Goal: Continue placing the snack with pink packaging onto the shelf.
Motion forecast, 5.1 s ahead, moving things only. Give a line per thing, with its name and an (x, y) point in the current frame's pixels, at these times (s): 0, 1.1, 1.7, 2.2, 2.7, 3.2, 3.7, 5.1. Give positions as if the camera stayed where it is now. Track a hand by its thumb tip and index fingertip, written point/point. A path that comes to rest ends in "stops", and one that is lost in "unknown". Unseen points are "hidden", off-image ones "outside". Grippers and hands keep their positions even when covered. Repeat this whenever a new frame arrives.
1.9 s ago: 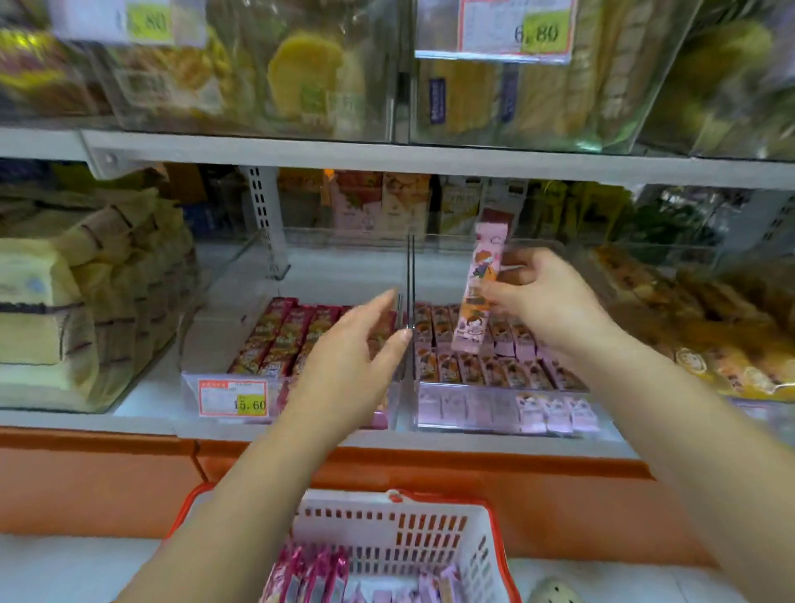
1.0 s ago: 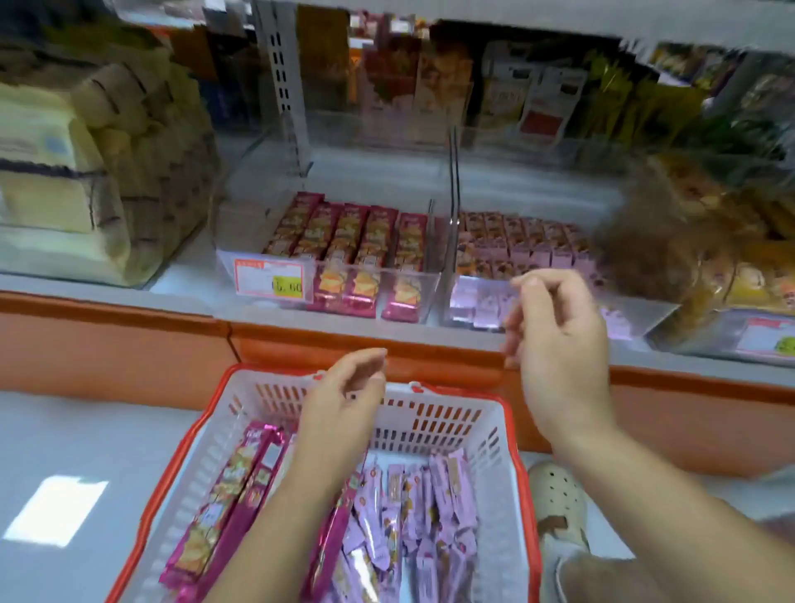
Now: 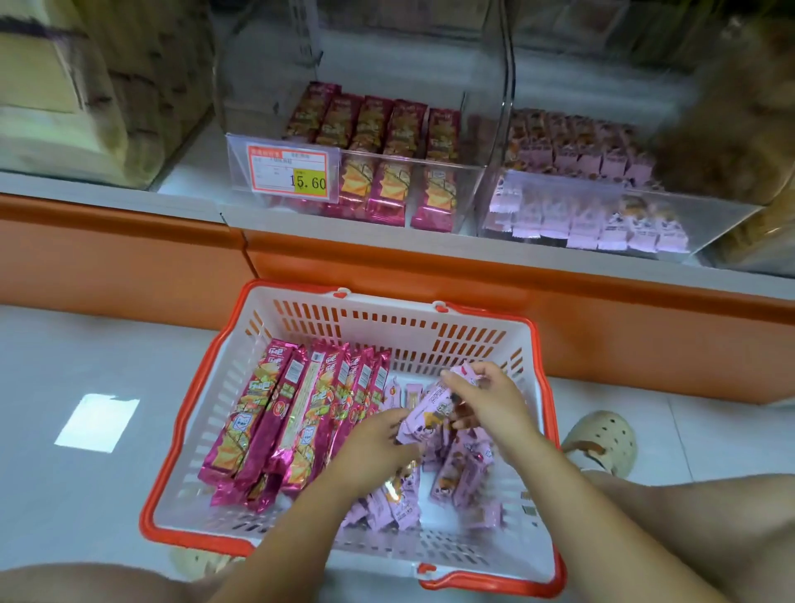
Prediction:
small pale pink snack packet: (439, 400) (661, 82) (532, 165) stops
small pale pink snack packet: hidden hidden hidden hidden (398, 428) (398, 435) (413, 426) (663, 63)
left hand: (426, 446)/(434, 419) (496, 223)/(497, 156) (515, 118)/(510, 40) (405, 314)/(420, 284) (353, 411)/(365, 391) (365, 412)/(373, 394) (379, 404)/(377, 381) (541, 80)/(530, 7)
right hand: (446, 371)/(456, 371) (668, 94)/(720, 42) (521, 171)/(530, 173) (528, 221)/(509, 216) (404, 451)/(410, 420) (398, 460)/(409, 429) (426, 446)/(432, 461) (659, 70)/(681, 18)

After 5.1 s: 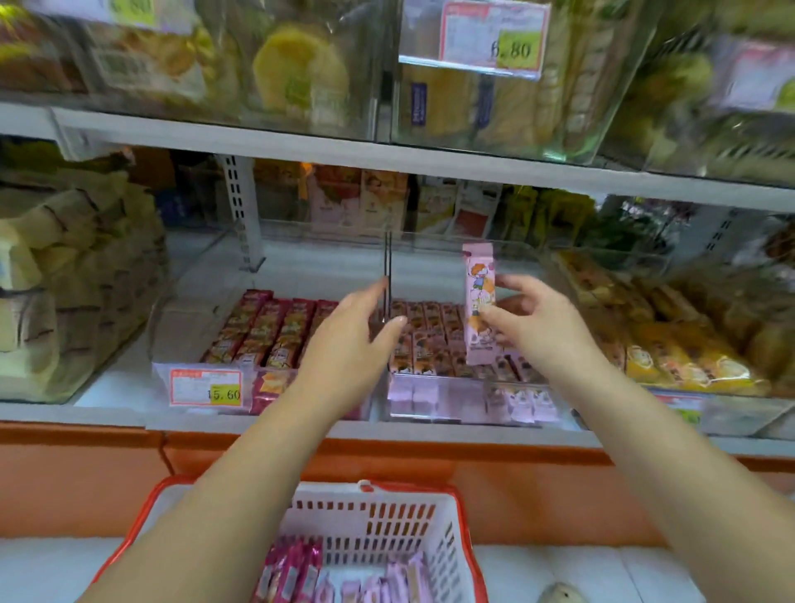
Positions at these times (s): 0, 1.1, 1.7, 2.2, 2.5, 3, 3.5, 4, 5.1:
small pale pink snack packet: (479, 303) (445, 357) stops
small pale pink snack packet: hidden hidden outside outside outside outside (516, 301) (468, 361) (468, 358)
left hand: (400, 317)/(388, 271) (317, 577)/(331, 551) outside outside (333, 571)/(335, 564) (358, 559)/(366, 556) (392, 323)/(376, 279) (386, 321)/(380, 284) outside
right hand: (479, 307)/(486, 275) (387, 548)/(374, 547) outside outside outside outside/(384, 597) (508, 323)/(516, 293) (468, 372)/(483, 365) outside/(403, 602)

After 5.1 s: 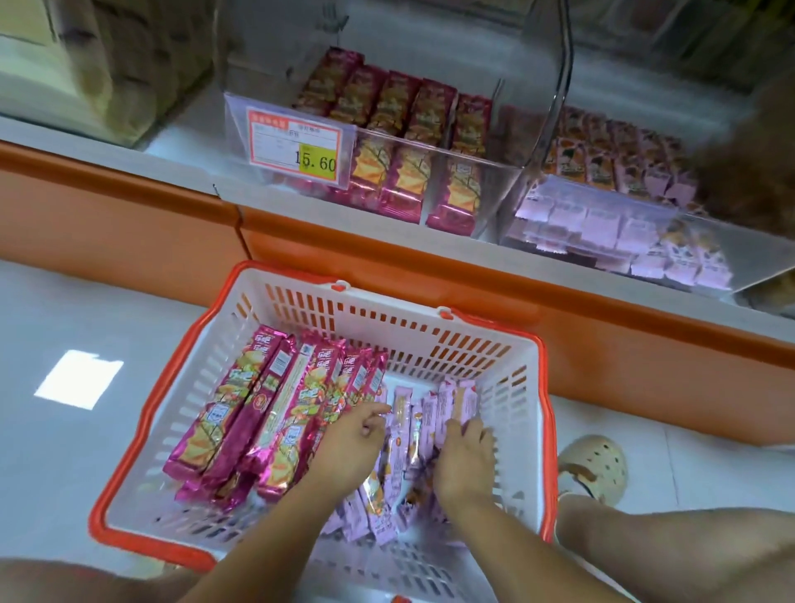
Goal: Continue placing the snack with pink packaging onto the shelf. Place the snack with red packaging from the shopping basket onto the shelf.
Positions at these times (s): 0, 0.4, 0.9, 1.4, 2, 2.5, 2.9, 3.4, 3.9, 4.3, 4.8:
small pale pink snack packet: (463, 410) (432, 408) (416, 420) (422, 411) (760, 136) (674, 193) stops
long magenta-red snack packet: (302, 416) (302, 416) (302, 416) (302, 416) (302, 416) (302, 416) (302, 416) (309, 399) (347, 391) (341, 390) (315, 234)
left hand: (379, 417)/(388, 403) (387, 409)/(386, 393) (409, 378)/(409, 362) (416, 358)/(426, 353) (592, 91)/(574, 12) (568, 81)/(575, 5) (329, 376)/(335, 349) (312, 444)/(293, 407) (337, 431)/(333, 388) (344, 445)/(334, 378) (323, 267)/(347, 231)
right hand: (465, 453)/(455, 418) (444, 417)/(439, 408) (432, 447)/(421, 439) (433, 422)/(427, 409) (748, 139)/(758, 119) (677, 183)/(684, 171) (415, 335)/(404, 314) (348, 410)/(351, 401) (361, 376)/(365, 357) (344, 384)/(352, 341) (338, 245)/(323, 169)

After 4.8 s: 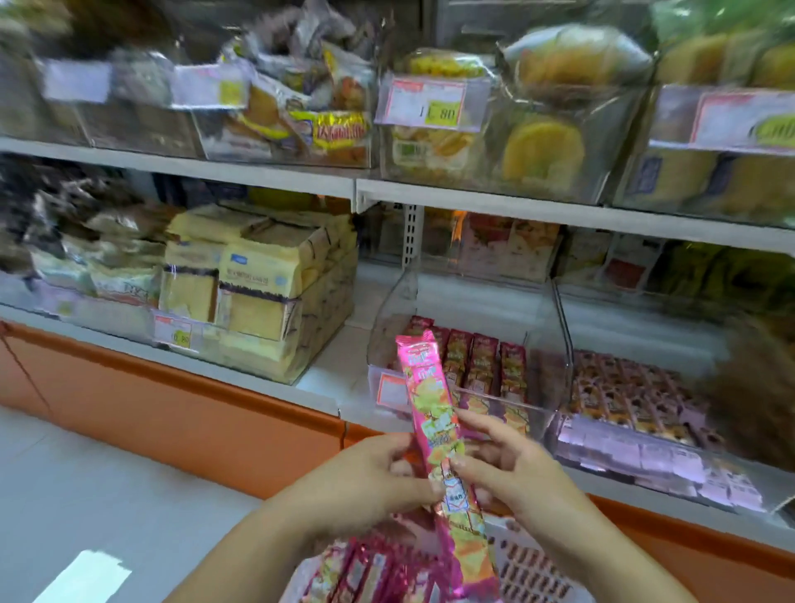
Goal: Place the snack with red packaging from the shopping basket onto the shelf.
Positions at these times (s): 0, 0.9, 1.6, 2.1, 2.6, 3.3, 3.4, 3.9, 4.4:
long magenta-red snack packet: (447, 463) (404, 344) stops
long magenta-red snack packet: hidden hidden outside outside outside outside (434, 600) (469, 312) (428, 348)
left hand: (447, 481)/(455, 456) (367, 352)/(383, 325) outside outside outside (424, 597)/(430, 575) (426, 570)/(437, 550) (373, 342)/(364, 312) (373, 350)/(381, 330)
right hand: (450, 465)/(441, 419) (401, 345)/(417, 342) outside outside outside outside/(439, 598) outside/(441, 571) (464, 316)/(479, 300) (426, 360)/(440, 341)

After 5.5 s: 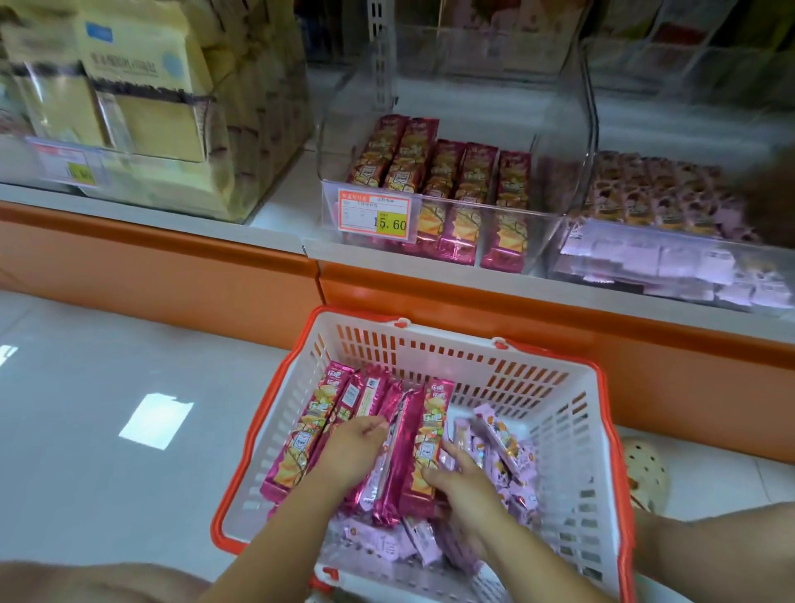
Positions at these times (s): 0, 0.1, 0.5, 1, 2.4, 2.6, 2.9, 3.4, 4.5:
long magenta-red snack packet: (427, 448) (429, 439) (448, 428) (443, 379) (438, 171) stops
long magenta-red snack packet: (397, 460) (397, 460) (397, 460) (397, 460) (397, 460) (397, 460) (402, 448) (410, 450) (427, 432)
left hand: (385, 422)/(384, 424) (401, 421)/(399, 420) (436, 420)/(441, 401) (432, 371)/(439, 351) (314, 284)/(327, 275) (360, 386)/(371, 377) (372, 429)/(380, 421) (387, 425)/(383, 426) (415, 391)/(420, 371)
right hand: (421, 477)/(434, 445) (427, 481)/(436, 440) (449, 498)/(455, 440) (443, 426)/(452, 392) (499, 223)/(492, 196) (427, 420)/(426, 426) (378, 483)/(406, 448) (415, 473)/(402, 456) (444, 455)/(436, 435)

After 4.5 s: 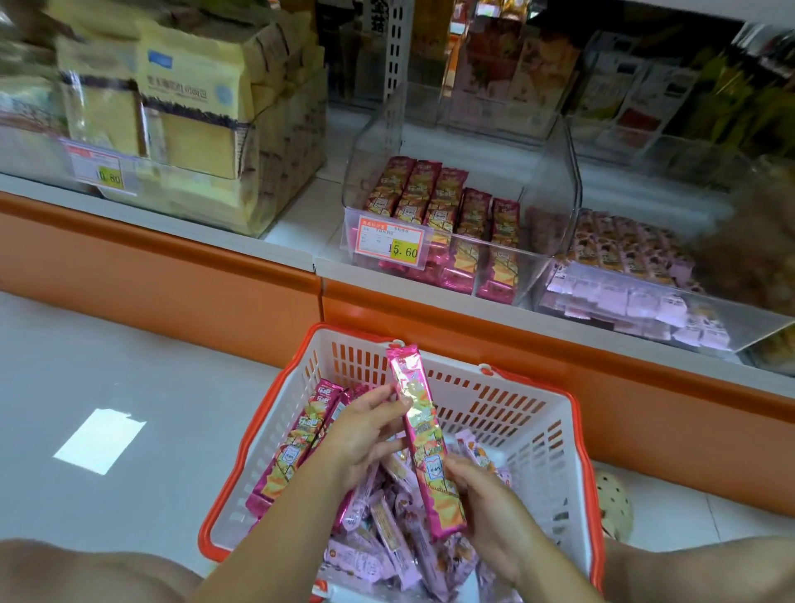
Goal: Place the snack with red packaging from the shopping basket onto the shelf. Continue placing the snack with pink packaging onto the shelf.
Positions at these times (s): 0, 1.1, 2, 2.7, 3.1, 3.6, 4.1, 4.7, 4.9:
long magenta-red snack packet: (425, 440) (470, 215) stops
small pale pink snack packet: hidden hidden (409, 474) (466, 462) (485, 466) (485, 447) (511, 442) (717, 246) (684, 281)
left hand: (410, 404)/(414, 387) (357, 194)/(363, 174) (384, 462)/(392, 452) (461, 485)/(459, 475) (484, 503)/(477, 471) (463, 417)/(465, 404) (500, 397)/(502, 384) (597, 207)/(578, 161) (588, 204)/(583, 157)
right hand: (435, 466)/(426, 449) (472, 228)/(481, 209) (406, 498)/(422, 468) (484, 423)/(477, 427) (504, 427)/(495, 429) (513, 469)/(502, 448) (529, 461)/(517, 447) (729, 241)/(728, 234) (696, 289)/(695, 293)

